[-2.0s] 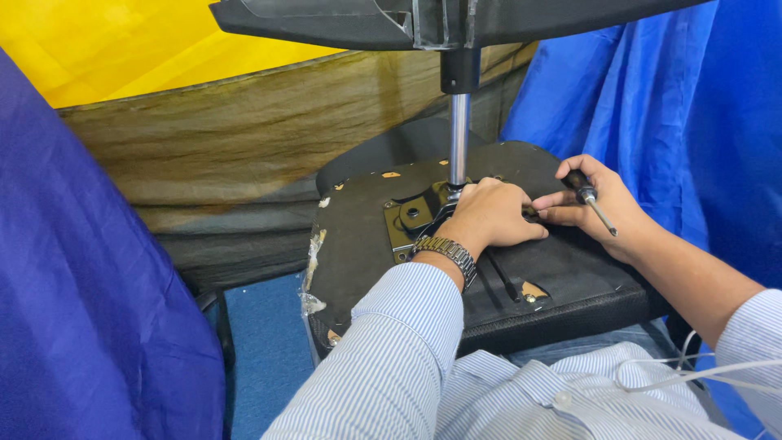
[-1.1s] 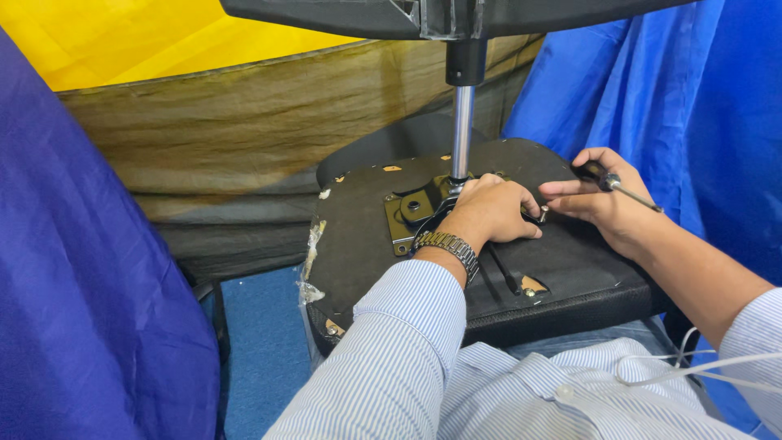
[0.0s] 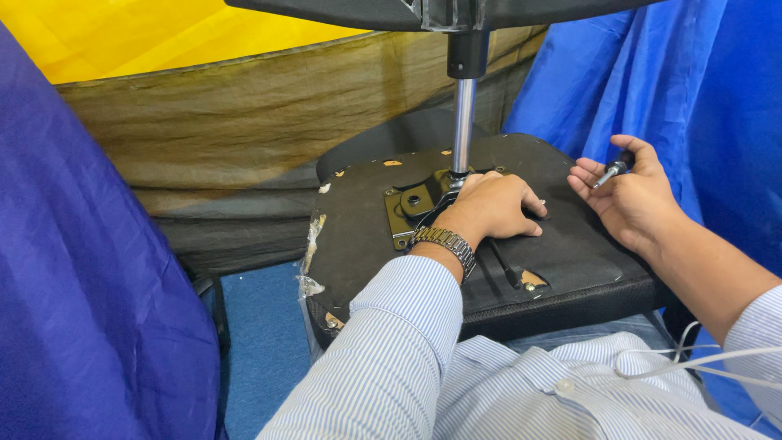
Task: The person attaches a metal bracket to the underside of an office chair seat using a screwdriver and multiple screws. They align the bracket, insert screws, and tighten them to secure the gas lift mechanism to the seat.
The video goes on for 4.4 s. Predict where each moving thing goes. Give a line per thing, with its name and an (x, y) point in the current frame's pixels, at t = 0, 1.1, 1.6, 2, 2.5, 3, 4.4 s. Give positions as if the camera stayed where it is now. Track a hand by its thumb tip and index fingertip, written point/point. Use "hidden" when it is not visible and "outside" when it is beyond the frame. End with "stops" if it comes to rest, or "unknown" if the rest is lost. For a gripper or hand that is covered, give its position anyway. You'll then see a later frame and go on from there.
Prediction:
black-handled screwdriver: (615, 169) (620, 146) (636, 128) (588, 113) (568, 111) (566, 115) (562, 122)
right hand: (591, 184)/(613, 136) (641, 125)/(612, 131) (638, 107)/(622, 118) (601, 90)/(576, 99) (571, 96)/(558, 99) (565, 102)/(556, 103) (551, 93)/(558, 91)

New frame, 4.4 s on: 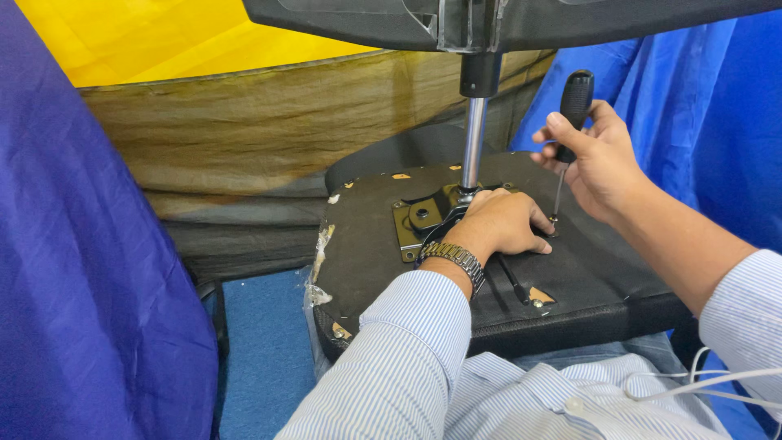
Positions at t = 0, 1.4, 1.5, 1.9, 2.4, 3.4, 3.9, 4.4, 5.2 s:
right hand: (557, 114)/(563, 112) (574, 85)/(554, 90) (568, 94)/(567, 90) (572, 86)/(552, 82) (595, 75)/(567, 74) (593, 71)/(568, 78) (591, 78)/(572, 77) (578, 84)/(570, 81) (601, 69)/(567, 77)

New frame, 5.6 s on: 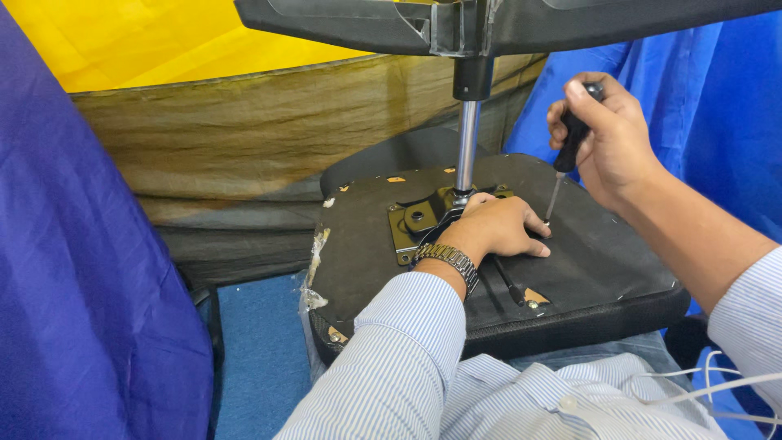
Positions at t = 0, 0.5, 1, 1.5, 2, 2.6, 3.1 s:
right hand: (578, 80)/(564, 87) (574, 83)/(564, 90) (575, 84)/(571, 85) (573, 93)/(574, 86) (579, 86)/(587, 79) (582, 84)/(562, 83) (576, 83)/(567, 79)

